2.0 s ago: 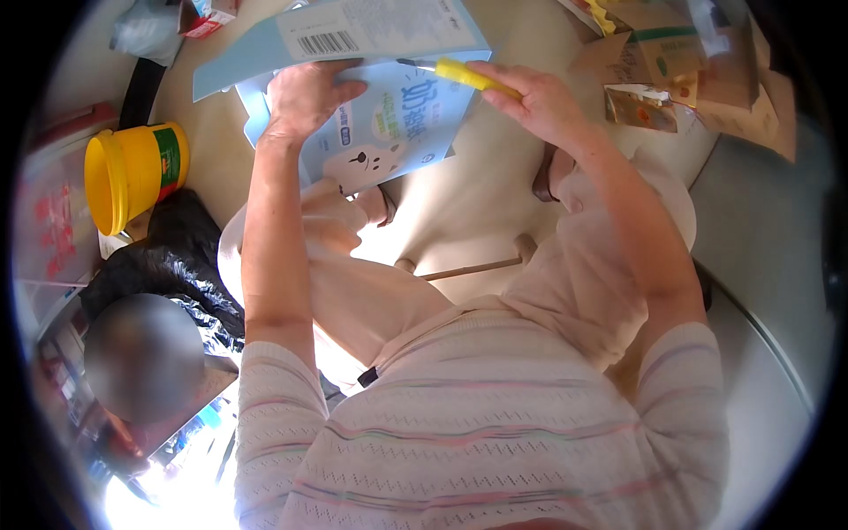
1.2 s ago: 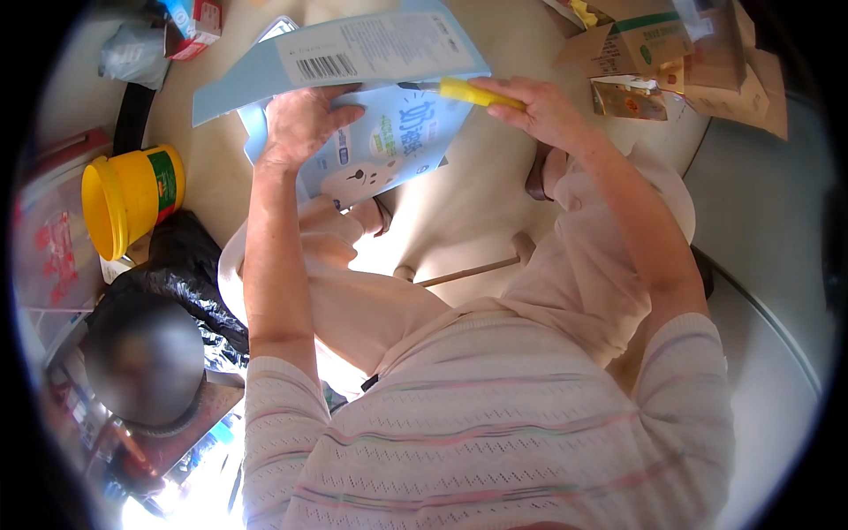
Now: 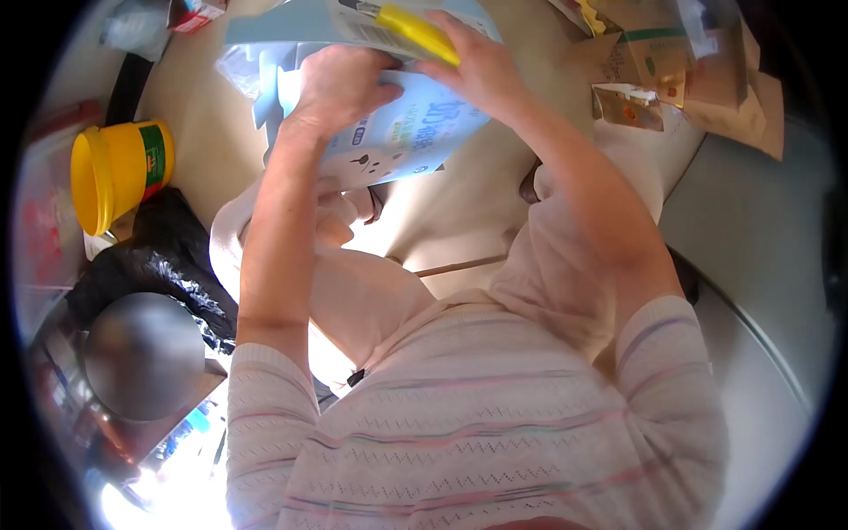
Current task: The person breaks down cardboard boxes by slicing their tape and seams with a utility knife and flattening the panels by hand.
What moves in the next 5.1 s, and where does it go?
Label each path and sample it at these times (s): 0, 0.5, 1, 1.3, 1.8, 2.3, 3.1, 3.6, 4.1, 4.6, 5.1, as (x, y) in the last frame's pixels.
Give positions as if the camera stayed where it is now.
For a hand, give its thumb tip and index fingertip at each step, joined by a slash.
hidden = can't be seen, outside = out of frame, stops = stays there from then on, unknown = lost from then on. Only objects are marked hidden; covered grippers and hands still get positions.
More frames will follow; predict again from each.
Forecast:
light blue cardboard box: (391, 99) (391, 114) (367, 104) (382, 97) (386, 87) (388, 100) (380, 102) (374, 105) (378, 103) (386, 101) (389, 103)
yellow utility knife: (408, 28) (423, 24) (437, 30) (454, 40) (467, 49) (415, 38) (478, 12) (456, 83) (476, 82) (527, 92) (471, 49)
left hand: (391, 89)/(396, 72) (412, 95)/(415, 80) (425, 85)/(445, 69) (446, 109)/(462, 100) (419, 128)/(456, 118) (450, 151)/(476, 140) (387, 96)/(380, 84) (384, 84)/(377, 66) (395, 87)/(387, 72) (389, 86)/(384, 68) (436, 116)/(436, 101)
right hand: (420, 73)/(434, 18) (447, 64)/(445, 21) (458, 70)/(446, 40) (468, 78)/(457, 48) (464, 80)/(446, 55) (443, 80)/(430, 52) (482, 44)/(481, 24) (478, 103)/(471, 72) (495, 101)/(488, 70) (551, 112)/(555, 84) (466, 94)/(490, 37)

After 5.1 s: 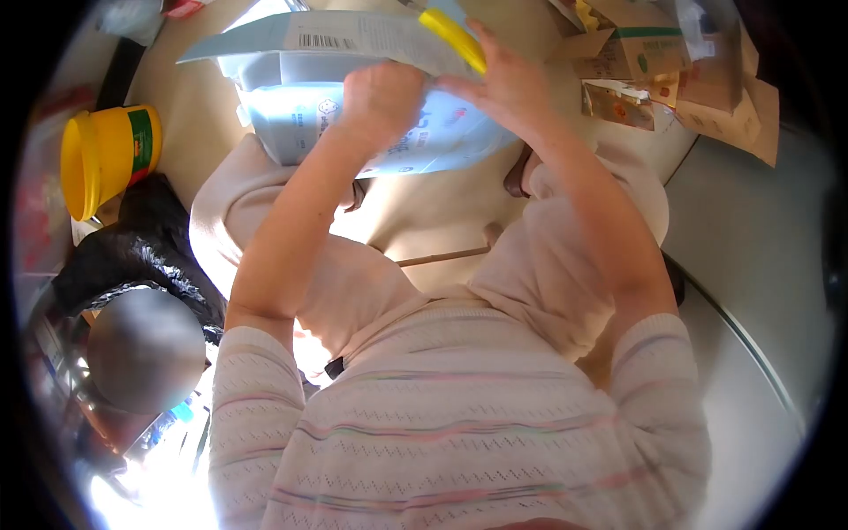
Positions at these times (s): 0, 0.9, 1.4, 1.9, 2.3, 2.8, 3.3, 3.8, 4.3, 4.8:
light blue cardboard box: (364, 90) (347, 99) (399, 81) (400, 41) (388, 74) (384, 87) (378, 93) (370, 84) (385, 71) (398, 72)
yellow utility knife: (450, 37) (431, 49) (539, 24) (629, 36) (633, 30) (593, 36) (585, 68) (560, 78) (534, 70) (531, 81)
left hand: (413, 104)/(413, 89) (427, 117)/(425, 110) (376, 179)/(392, 176) (232, 86)/(236, 85) (197, 105)/(195, 102) (248, 102)/(258, 93) (237, 131)/(246, 93) (228, 115)/(227, 72) (261, 85)/(240, 56) (300, 61)/(307, 61)
right hand: (443, 81)/(471, 25) (445, 84)/(454, 47) (536, 45)/(542, 21) (606, 45)/(606, 40) (619, 56)/(621, 48) (594, 59)/(605, 49) (589, 95)/(598, 81) (557, 94)/(560, 88) (530, 85)/(539, 74) (525, 99)/(531, 89)

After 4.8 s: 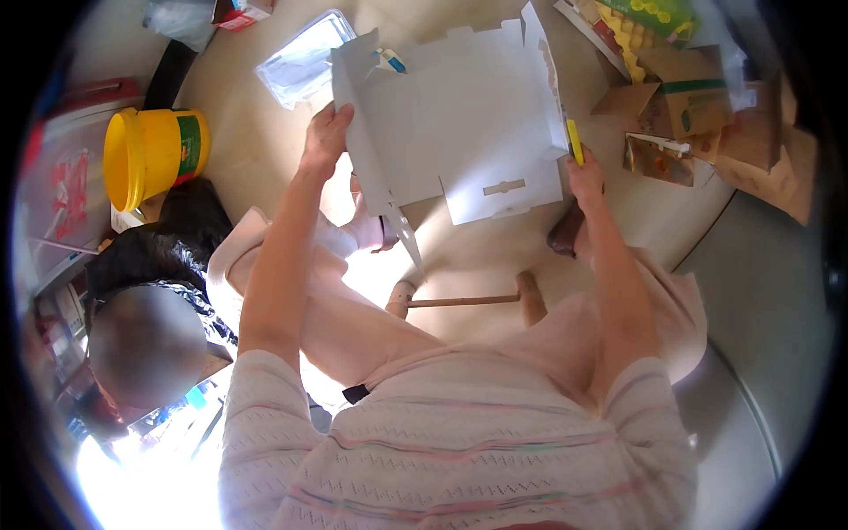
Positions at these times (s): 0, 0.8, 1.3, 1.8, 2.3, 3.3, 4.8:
light blue cardboard box: (444, 126) (445, 150) (447, 148) (449, 136) (457, 121) (450, 122) (351, 325)
yellow utility knife: (574, 138) (715, 285) (694, 341) (561, 149) (567, 90) (613, 92) hidden
left hand: (349, 107)/(356, 105) (463, 214)/(457, 178) (457, 218)/(461, 191) (452, 189)/(453, 166) (467, 102)/(476, 81) (377, 67)/(368, 68) (309, 242)/(308, 208)
right hand: (567, 157)/(574, 146) (689, 326)/(710, 287) (659, 389)/(700, 343) (565, 212)/(569, 158) (569, 128)/(573, 111) (611, 121)/(608, 125) unknown

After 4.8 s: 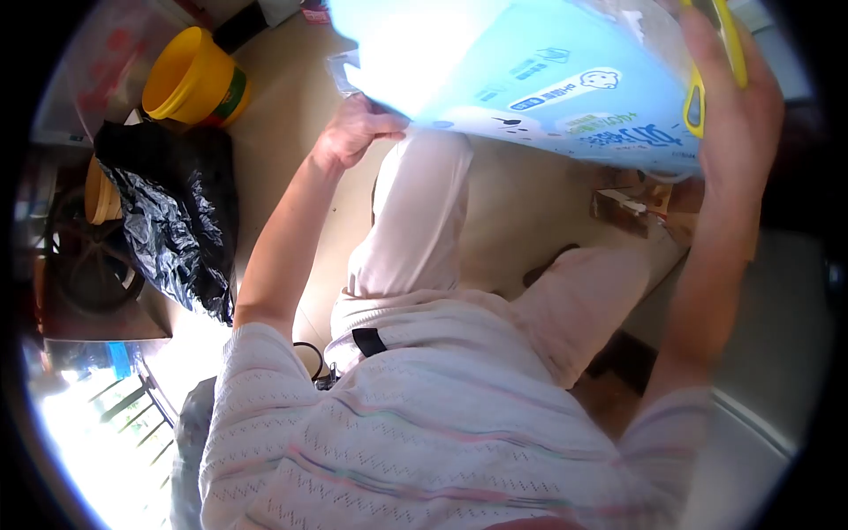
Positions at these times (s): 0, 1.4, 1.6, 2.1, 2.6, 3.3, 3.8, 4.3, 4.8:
light blue cardboard box: (510, 77) (521, 67) (500, 49) (518, 13) (571, 20) (526, 143) (506, 160) (567, 201) (581, 279)
yellow utility knife: (713, 53) (688, 228) (657, 154) (620, 122) (650, 143) (625, 254) (613, 254) (600, 266) (659, 211)
left hand: (404, 121)/(407, 107) (335, 121)/(358, 69) (351, 117)/(386, 66) (405, 120)/(461, 77) (465, 97)/(508, 53) (366, 181)/(367, 162) (626, 137)/outside (693, 184)/(631, 118) (501, 450)/(579, 385)
right hand: (711, 29)/(709, 24) (667, 231)/(671, 219) (638, 157)/(635, 137) (604, 115)/(593, 110) (635, 140)/(630, 126) (606, 252)/(607, 232) (592, 258)/(588, 232) (589, 269)/(587, 241) (651, 219)/(639, 200)

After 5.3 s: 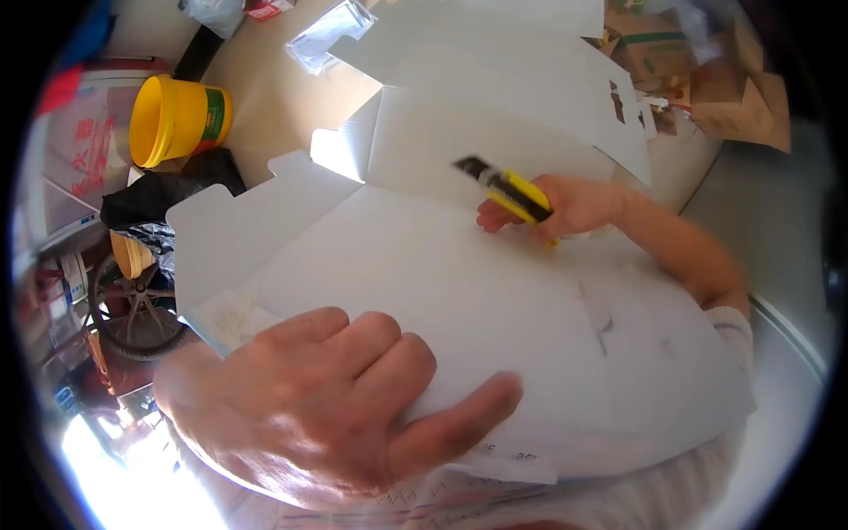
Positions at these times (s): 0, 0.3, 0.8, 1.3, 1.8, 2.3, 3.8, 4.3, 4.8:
light blue cardboard box: (450, 225) (502, 120) (505, 150) (467, 168) (469, 170) (470, 182) (430, 116) (455, 103) (528, 118)
yellow utility knife: (510, 196) (524, 183) (544, 165) (560, 150) (570, 146) (587, 146) (603, 118) (596, 93) (581, 90)
left hand: (402, 414)/(483, 389) (497, 279)/(514, 186) (519, 56)/(509, 11) (482, 75)/(475, 34) (433, 265)/(463, 215) (429, 252)/(450, 235) (282, 108)/(279, 86) (311, 110)/(312, 80) (398, 100)/(400, 91)
right hand: (538, 240)/(491, 220) (548, 251)/(497, 242) (699, 130)/(696, 116) (570, 175)/(574, 147) (574, 173)/(582, 149) (589, 179)/(596, 158) (606, 158)/(618, 126) (609, 140)/(612, 101) (614, 143)/(601, 106)

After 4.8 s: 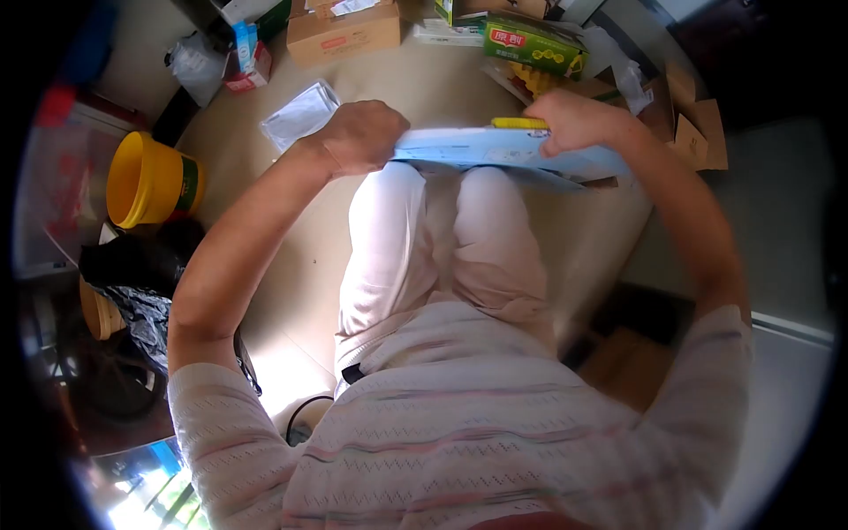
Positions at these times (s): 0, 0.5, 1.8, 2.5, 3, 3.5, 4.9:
light blue cardboard box: (484, 150) (309, 101) (293, 212) (314, 183) (284, 167) (240, 216) (394, 18)
yellow utility knife: (518, 125) (643, 76) (604, 164) (605, 221) (613, 280) (605, 287) (631, 235)
left hand: (388, 145)/(389, 139) (206, 135)/(207, 126) (321, 265)/(314, 251) (320, 230)/(320, 215) (254, 204)/(255, 188) (171, 241)/(169, 215) (277, 16)/outside
right hand: (548, 156)/(534, 134) (620, 85)/(625, 96) (594, 161)/(595, 171) (592, 218)/(592, 226) (604, 273)/(601, 280) (596, 283)/(593, 289) (620, 229)/(614, 231)

